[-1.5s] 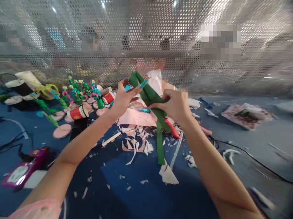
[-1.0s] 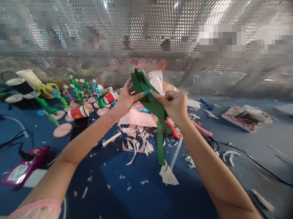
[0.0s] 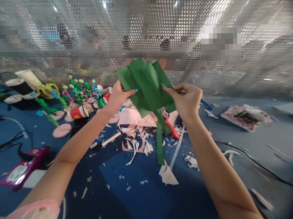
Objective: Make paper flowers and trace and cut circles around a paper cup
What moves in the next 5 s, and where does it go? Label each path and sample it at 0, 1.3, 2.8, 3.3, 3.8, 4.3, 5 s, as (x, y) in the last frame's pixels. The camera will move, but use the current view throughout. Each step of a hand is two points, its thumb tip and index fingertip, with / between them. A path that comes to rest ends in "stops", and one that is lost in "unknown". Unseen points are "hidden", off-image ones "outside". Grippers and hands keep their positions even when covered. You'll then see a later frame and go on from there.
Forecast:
folded green paper sheet: (146, 87) (155, 87) (140, 101) (134, 110) stops
green paper strip: (162, 121) (162, 121) (168, 110) (143, 95) (132, 86) (136, 88) (153, 104)
left hand: (139, 89)/(131, 81) (147, 96)/(148, 83) (141, 106)/(134, 95) (150, 95)/(149, 100) (135, 90)/(141, 87) (142, 89)/(145, 90) (153, 106)/(161, 105)
right hand: (163, 87)/(170, 92) (168, 89)/(168, 94) (162, 112)/(172, 114) (146, 108)/(148, 108) (162, 94)/(154, 88) (146, 111)/(145, 112) (156, 91)/(152, 93)

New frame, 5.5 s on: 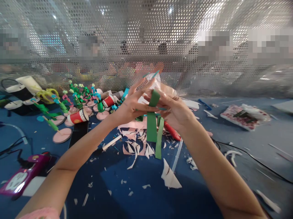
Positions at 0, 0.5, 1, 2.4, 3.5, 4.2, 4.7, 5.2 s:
green paper strip: (152, 114) (150, 111) (145, 109) (150, 97) (152, 118) (147, 125) (147, 129) (151, 125)
blue paper flower on stick with round pink base: (112, 119) (112, 119) (112, 119) (112, 119) (112, 119) (108, 116) stops
left hand: (150, 109)/(157, 109) (147, 106)/(151, 104) (144, 100)/(151, 86) (144, 101)/(147, 100) (115, 112)/(121, 108) (108, 106)/(111, 104) (109, 107)/(113, 105) (108, 92)/(111, 83)
right hand: (157, 92)/(148, 93) (154, 96)/(149, 99) (150, 100)/(151, 105) (156, 90)/(152, 95) (147, 116)/(159, 121) (142, 125)/(157, 129) (140, 127)/(157, 130) (147, 127)/(162, 132)

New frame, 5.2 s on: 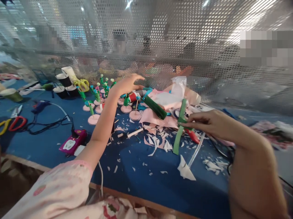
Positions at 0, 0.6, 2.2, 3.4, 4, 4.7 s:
green paper strip: (182, 123) (195, 125) (170, 85) (160, 116) (160, 119) (159, 120)
pink hot glue gun: (212, 133) (212, 133) (270, 94) (243, 95) (224, 99) (223, 99)
left hand: (143, 89)/(145, 81) (193, 127)/(197, 123) (171, 93)/(175, 81) (181, 96)/(171, 91) (179, 102)/(176, 101) (183, 103)/(176, 102)
right hand: (181, 123)/(190, 130) (195, 129)/(194, 132) (249, 96)/(259, 106) (241, 91)/(226, 101) (218, 99)/(209, 111) (211, 102)/(207, 111)

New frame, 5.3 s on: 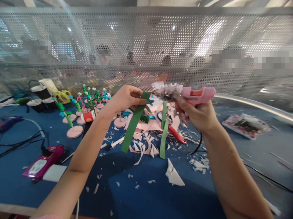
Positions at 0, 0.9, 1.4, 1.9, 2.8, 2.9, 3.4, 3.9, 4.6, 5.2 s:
pink hot glue gun: (189, 97) (190, 95) (195, 96) (192, 97) (189, 97) (188, 97) (185, 99) (187, 98) (186, 99) (189, 99)
right hand: (174, 97)/(172, 105) (175, 97)/(182, 109) (180, 97)/(177, 108) (177, 98)/(176, 105) (175, 100)/(173, 105) (174, 101)/(175, 107) (172, 102)/(168, 105) (172, 102)/(169, 105) (173, 101)/(171, 108) (175, 103)/(169, 102)

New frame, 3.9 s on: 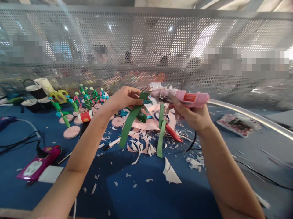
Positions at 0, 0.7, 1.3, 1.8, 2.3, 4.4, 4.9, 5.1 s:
green paper strip: (130, 119) (130, 120) (127, 120) (127, 121) (128, 120) (127, 117) (121, 117) (115, 117)
pink hot glue gun: (183, 98) (183, 99) (185, 98) (189, 99) (185, 100) hidden (186, 98) (187, 109)
left hand: (148, 105)/(149, 101) (148, 104)/(149, 104) (148, 102)/(148, 101) (150, 103)/(147, 104) (150, 104)/(150, 101) (148, 100)/(148, 97) (143, 100)/(139, 100) (135, 104)/(129, 104)

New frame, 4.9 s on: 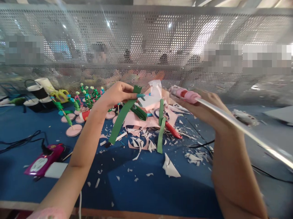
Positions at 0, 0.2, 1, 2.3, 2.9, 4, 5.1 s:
green paper strip: (122, 114) (117, 115) (97, 113) (116, 115) (113, 112) (109, 106) (115, 104)
pink hot glue gun: (184, 95) (185, 106) (200, 143) stops
blue paper flower on stick with round pink base: (118, 111) (118, 111) (118, 111) (146, 108) (144, 113) (143, 113) (145, 111)
left hand: (143, 98)/(139, 98) (135, 102)/(129, 102) (112, 98)/(106, 101) (136, 106)/(138, 106) (134, 107)/(135, 108) (135, 107)/(135, 107) (133, 102)/(137, 99)
right hand: (175, 100)/(185, 104) (181, 112)/(191, 109) (128, 117)/(130, 118) (139, 109)/(145, 110) (138, 113)/(141, 111) (137, 113)/(139, 112) (138, 110)/(140, 112)

